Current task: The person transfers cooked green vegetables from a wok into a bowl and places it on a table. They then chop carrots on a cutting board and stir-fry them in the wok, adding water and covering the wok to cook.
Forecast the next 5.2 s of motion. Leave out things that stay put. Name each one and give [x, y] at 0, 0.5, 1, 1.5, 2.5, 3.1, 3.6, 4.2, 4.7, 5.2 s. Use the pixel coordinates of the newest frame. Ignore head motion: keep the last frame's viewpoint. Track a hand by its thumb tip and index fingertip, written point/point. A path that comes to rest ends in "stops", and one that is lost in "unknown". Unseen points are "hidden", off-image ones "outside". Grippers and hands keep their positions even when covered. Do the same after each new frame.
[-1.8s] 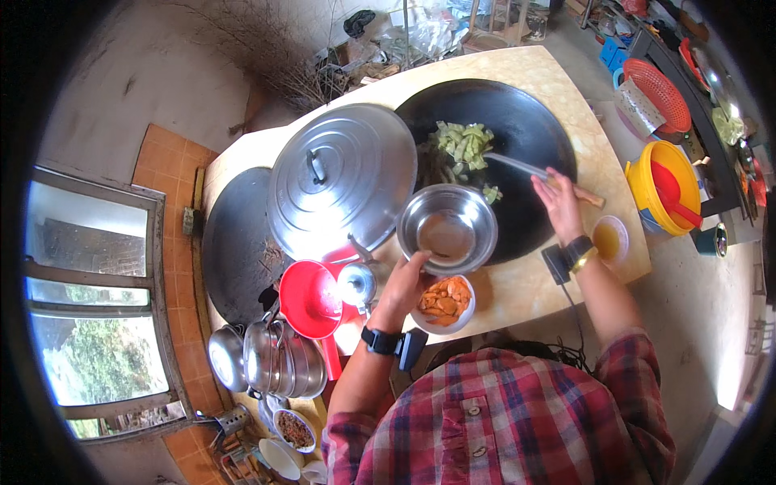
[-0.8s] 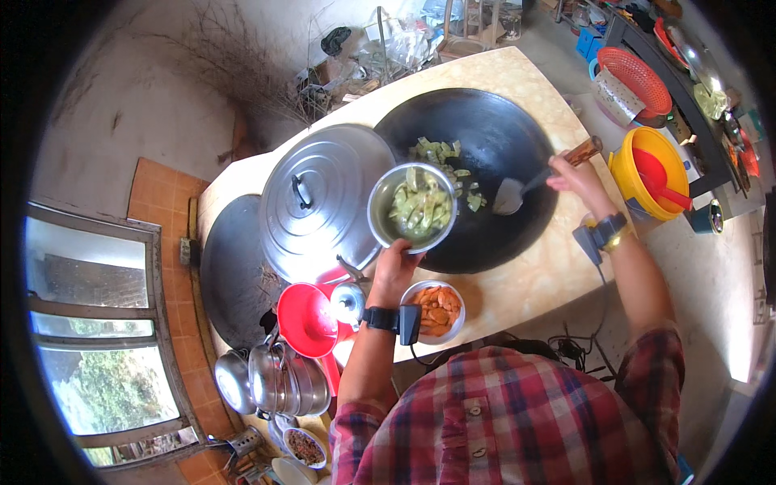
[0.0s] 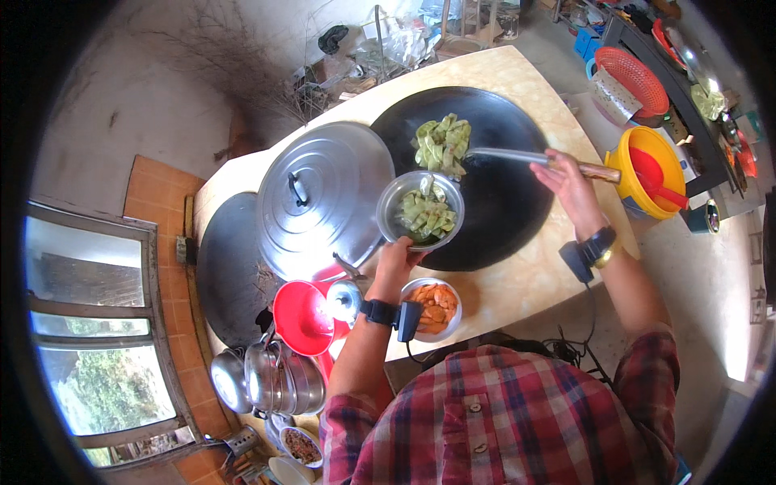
small steel bowl: [420, 211] [447, 190] [434, 200] [403, 224] [404, 235] [442, 199] [450, 195] [394, 212] [373, 235] [390, 233]
metal spatula with wooden handle: [524, 156] [547, 188] [549, 148] [485, 144] [479, 167] [545, 149] [550, 187] [536, 170] [477, 155] [479, 176]
cooked green vegetables: [426, 212] [452, 190] [435, 198] [408, 224] [407, 235] [448, 190] [453, 195] [396, 211] [376, 233] [392, 232]
left hand: [408, 238]/[418, 234] [437, 216]/[445, 212] [423, 223]/[425, 210] [392, 257]/[400, 255] [392, 267]/[400, 272] [433, 224]/[437, 216] [439, 222]/[444, 216] [390, 252]/[388, 253] [370, 278]/[371, 276] [379, 269]/[385, 268]
right hand: [563, 154]/[550, 152] [582, 194]/[569, 182] [576, 154]/[567, 145] [497, 142]/[493, 138] [510, 166]/[502, 166] [591, 129]/[575, 127] [589, 223]/[578, 192] [544, 145]/[546, 154] [490, 141]/[490, 147] [503, 176]/[500, 175]

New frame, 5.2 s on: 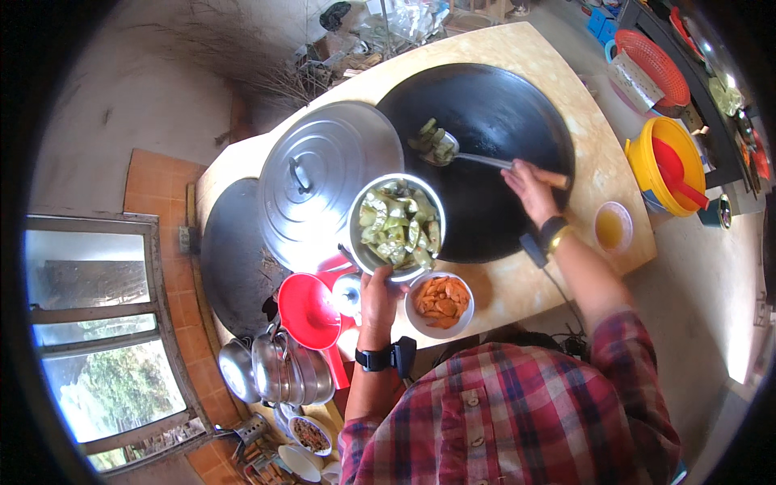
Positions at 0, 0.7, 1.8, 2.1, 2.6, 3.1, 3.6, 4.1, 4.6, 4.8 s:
small steel bowl: [396, 227] [417, 223] [453, 191] [420, 206] [403, 226] [420, 200] [448, 190] [455, 196] [519, 253] [539, 278]
metal spatula with wooden handle: [493, 162] [494, 145] [591, 141] [563, 150] [482, 154] [543, 171] [593, 245] [626, 222] [645, 266] [641, 313]
cooked green vegetables: [399, 226] [419, 223] [455, 191] [422, 206] [405, 225] [423, 199] [451, 189] [456, 196] [520, 251] [542, 277]
left hand: [386, 266]/[392, 264] [406, 257]/[414, 259] [439, 220]/[440, 210] [405, 242]/[413, 244] [392, 263]/[396, 259] [409, 231]/[415, 226] [442, 223]/[445, 215] [445, 234]/[450, 228] [496, 284]/[495, 270] [517, 299]/[518, 290]
right hand: [520, 164]/[516, 162] [526, 153]/[519, 150] [625, 156]/[617, 136] [570, 131]/[573, 140] [510, 160]/[505, 158] [605, 215]/[594, 179] [642, 309]/[645, 296] [683, 292]/[682, 265] [711, 324]/[705, 301] [688, 377]/[686, 358]

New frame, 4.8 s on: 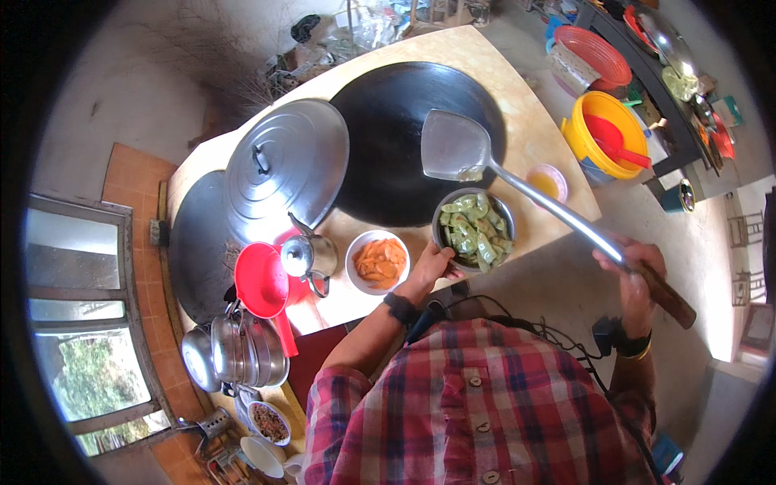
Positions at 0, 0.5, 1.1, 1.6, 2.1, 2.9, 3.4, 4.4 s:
small steel bowl: [473, 230] [476, 234] [469, 238] [474, 233] [470, 239] [475, 236] [457, 256] [655, 371]
metal spatula with wooden handle: [555, 209] [556, 267] [542, 286] [563, 273] [542, 300] [521, 217] [514, 231] [646, 311]
cooked green vegetables: [475, 229] [477, 234] [479, 242] [475, 234] [468, 239] [476, 237] [458, 256] [655, 369]
left hand: [451, 249]/[454, 243] [450, 253]/[439, 238] [486, 239]/[489, 226] [473, 275]/[476, 267] [463, 274]/[464, 269] [454, 258]/[456, 244] [425, 280]/[429, 266] [640, 362]/[642, 347]
right hand: [637, 268]/[629, 252] [599, 343]/[603, 319] [572, 349]/[577, 329] [599, 346]/[607, 321] [583, 364]/[587, 338] [543, 252]/[535, 239] [539, 270]/[529, 251] [659, 393]/[667, 374]

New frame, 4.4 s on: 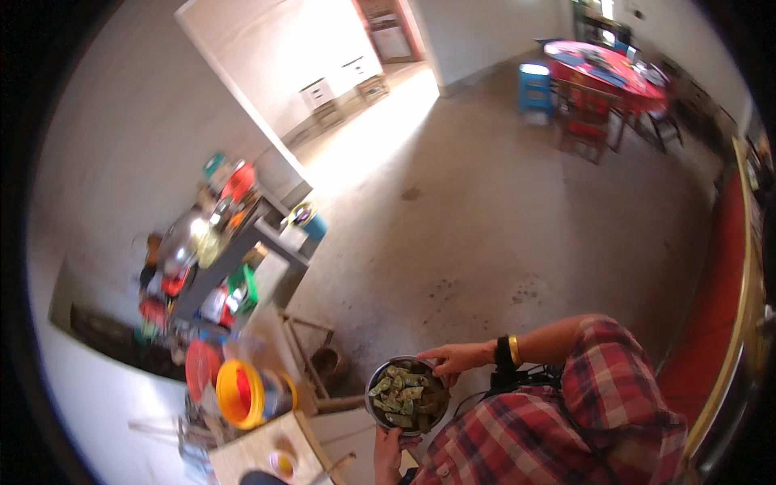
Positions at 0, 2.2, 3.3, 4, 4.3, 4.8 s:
small steel bowl: [406, 395] [524, 35] [543, 23] [564, 24] [577, 26] [597, 39]
cooked green vegetables: [405, 395] [524, 35] [543, 23] [564, 24] [577, 26] [597, 39]
left hand: [399, 425]/[392, 414] [512, 43]/[516, 45] [534, 25]/[537, 27] [555, 24]/[557, 26] [569, 28]/[571, 29] [594, 44]/[596, 46]
right hand: [433, 371]/[414, 358] [536, 38]/[535, 37] [579, 37]/[579, 39] [592, 45]/[594, 47] [585, 43]/[587, 46] [587, 43]/[587, 45]

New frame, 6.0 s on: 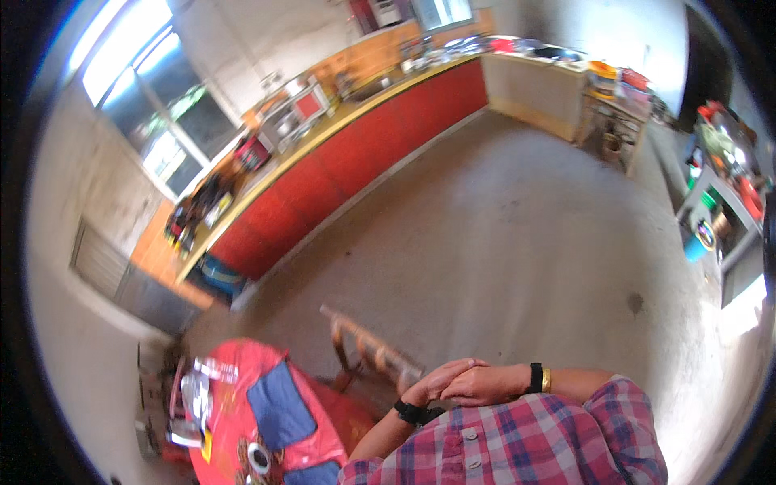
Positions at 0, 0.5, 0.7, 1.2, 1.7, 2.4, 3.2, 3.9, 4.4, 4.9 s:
left hand: [468, 364]/[483, 367] [470, 211]/[478, 216] [472, 167]/[479, 172] [504, 107]/[509, 113] [502, 81]/[505, 83] [602, 70]/[605, 73] [681, 96]/[682, 100] [711, 121]/[711, 124] [731, 147]/[733, 148] [735, 159]/[737, 159]
right hand: [458, 404]/[446, 401] [561, 217]/[555, 213] [563, 179]/[560, 176] [568, 115]/[566, 114] [556, 76]/[555, 78] [638, 87]/[639, 90] [708, 120]/[710, 121] [735, 163]/[738, 162] [734, 158]/[733, 160] [729, 156]/[727, 157]

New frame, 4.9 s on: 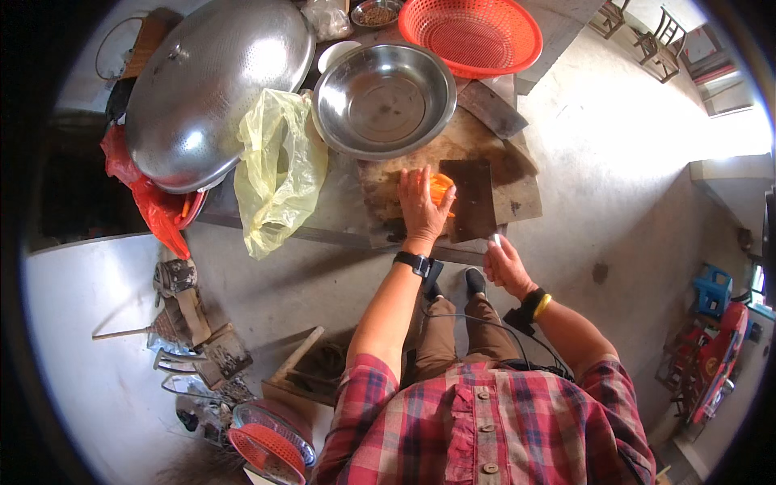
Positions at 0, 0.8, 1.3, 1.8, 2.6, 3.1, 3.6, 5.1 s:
cleaver: [468, 201] [378, 345] outside outside outside outside outside [453, 209]
bunch of sliced carrots: [439, 192] [348, 325] [365, 475] outside outside outside outside hidden
left hand: [452, 188]/[428, 165] [370, 374]/[332, 381] outside outside outside outside outside [428, 264]/[420, 250]
right hand: [490, 242]/[488, 247] [429, 400]/[422, 392] outside outside outside outside outside [509, 259]/[494, 242]

